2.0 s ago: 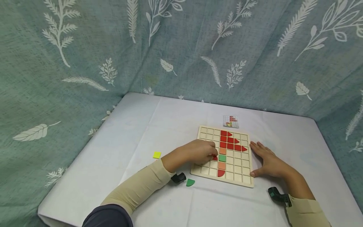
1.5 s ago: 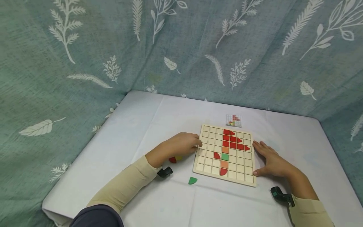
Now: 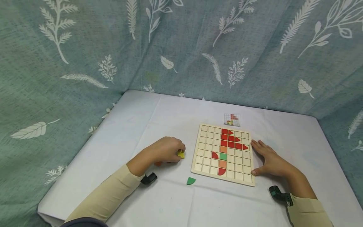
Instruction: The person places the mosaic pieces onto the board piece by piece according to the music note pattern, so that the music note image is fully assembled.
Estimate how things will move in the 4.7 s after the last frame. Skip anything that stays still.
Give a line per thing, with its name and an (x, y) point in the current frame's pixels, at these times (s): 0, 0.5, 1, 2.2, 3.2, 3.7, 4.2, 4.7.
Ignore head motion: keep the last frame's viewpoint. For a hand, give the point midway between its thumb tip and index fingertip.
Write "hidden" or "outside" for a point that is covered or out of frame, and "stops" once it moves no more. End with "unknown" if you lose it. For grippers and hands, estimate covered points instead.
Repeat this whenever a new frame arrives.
yellow square tile: (181, 154) (199, 160) (212, 164) (217, 165) stops
left hand: (174, 155) (190, 161) (202, 164) (209, 164) (208, 163) (205, 163) (210, 164) (208, 164)

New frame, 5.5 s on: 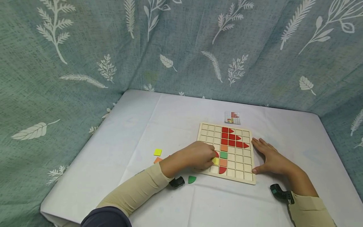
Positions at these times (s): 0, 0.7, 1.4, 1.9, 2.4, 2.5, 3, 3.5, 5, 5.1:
yellow square tile: (158, 152) (158, 152) (158, 152) (159, 152) (178, 153) (182, 154) (195, 156) (207, 165) (217, 170) (217, 170)
left hand: (203, 162) (174, 153) (152, 150) (154, 152) (172, 153) (175, 154) (187, 157) (199, 165) (206, 172) (206, 172)

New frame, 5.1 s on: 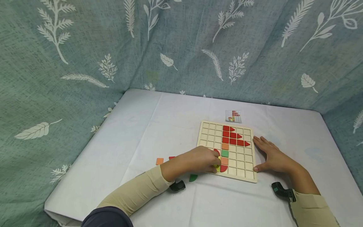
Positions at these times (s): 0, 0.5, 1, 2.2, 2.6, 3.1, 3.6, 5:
red quarter-circle tile: (172, 158) (172, 158) (172, 158) (172, 158) (172, 158) (172, 158) (171, 161) (180, 151)
left hand: (208, 171) (207, 170) (207, 169) (211, 161) (205, 160) (182, 152) (167, 155) (174, 152)

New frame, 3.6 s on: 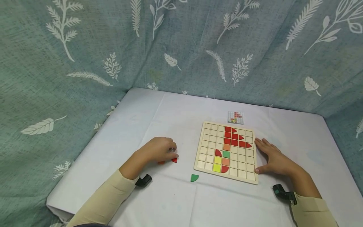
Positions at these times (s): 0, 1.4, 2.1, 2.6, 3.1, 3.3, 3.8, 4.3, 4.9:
red quarter-circle tile: (174, 160) (183, 150) (185, 153) (196, 148) (208, 150) (210, 149) stops
left hand: (169, 155) (176, 152) (178, 154) (188, 149) (201, 151) (203, 150) stops

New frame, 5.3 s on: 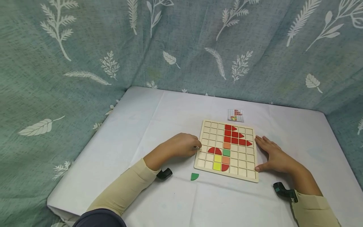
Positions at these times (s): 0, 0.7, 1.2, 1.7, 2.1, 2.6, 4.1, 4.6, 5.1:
orange square tile: (161, 161) (161, 161) (160, 160) (162, 160) (169, 158) (180, 154) (201, 156) (209, 157) (211, 157)
left hand: (191, 149) (163, 153) (154, 160) (155, 160) (162, 158) (171, 154) (193, 155) (201, 157) (204, 157)

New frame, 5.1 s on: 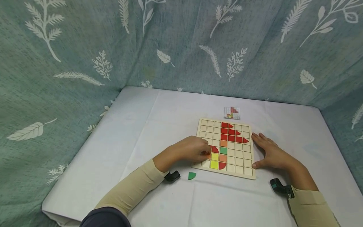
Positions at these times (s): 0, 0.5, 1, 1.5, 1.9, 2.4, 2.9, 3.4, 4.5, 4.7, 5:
green quarter-circle tile: (192, 175) (192, 175) (192, 175) (192, 175) (192, 175) (192, 175) (192, 175) (192, 175) (192, 176) (195, 172) (202, 166)
left hand: (201, 156) (201, 157) (201, 155) (196, 155) (191, 155) (191, 156) (194, 157) (185, 163) (184, 178) (188, 174) (194, 169)

